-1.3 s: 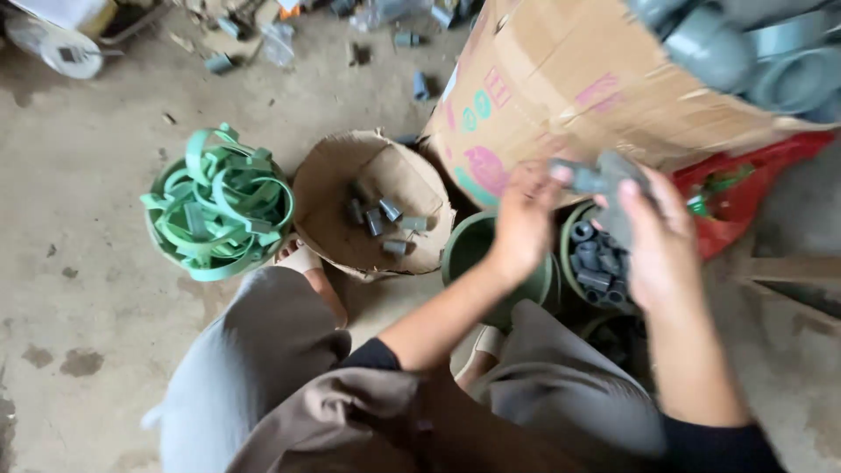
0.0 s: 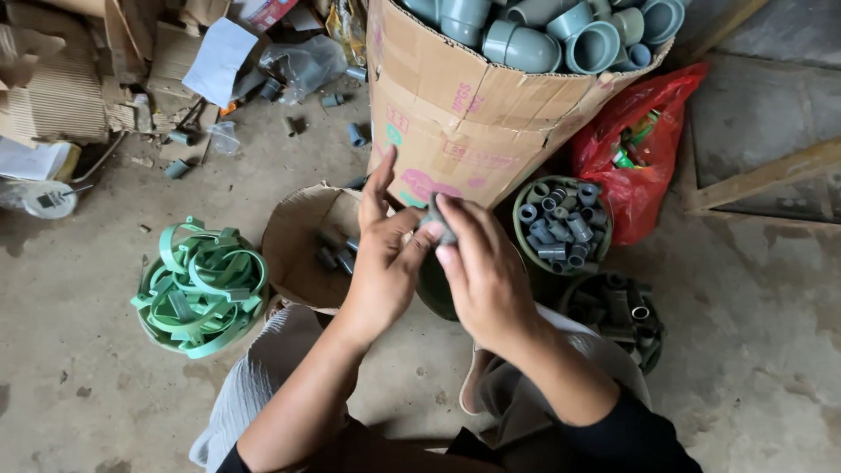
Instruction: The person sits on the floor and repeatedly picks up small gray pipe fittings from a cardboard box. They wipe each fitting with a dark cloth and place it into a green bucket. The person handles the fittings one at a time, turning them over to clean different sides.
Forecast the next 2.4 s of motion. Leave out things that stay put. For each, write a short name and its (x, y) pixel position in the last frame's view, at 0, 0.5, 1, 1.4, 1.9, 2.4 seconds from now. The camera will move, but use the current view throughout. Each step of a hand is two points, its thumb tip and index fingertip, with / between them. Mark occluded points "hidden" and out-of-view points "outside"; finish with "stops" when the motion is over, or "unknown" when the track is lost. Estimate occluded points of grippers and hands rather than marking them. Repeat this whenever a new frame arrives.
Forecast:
small gray pipe fitting: (432, 226) (454, 217) (467, 240) (476, 234) (482, 230) (431, 213)
dark gray wiping cloth: (443, 218) (474, 229) (481, 232) (499, 246) (492, 248) (452, 200)
left hand: (439, 224)/(445, 224) (451, 232)/(445, 232) (477, 265)/(475, 252) (468, 250)/(466, 212) (501, 262)/(482, 203) (442, 216)/(439, 203)
right hand: (447, 237)/(442, 196) (495, 229)/(477, 197) (480, 239)/(467, 225) (488, 242)/(461, 214) (486, 212)/(475, 208) (458, 205)/(449, 186)

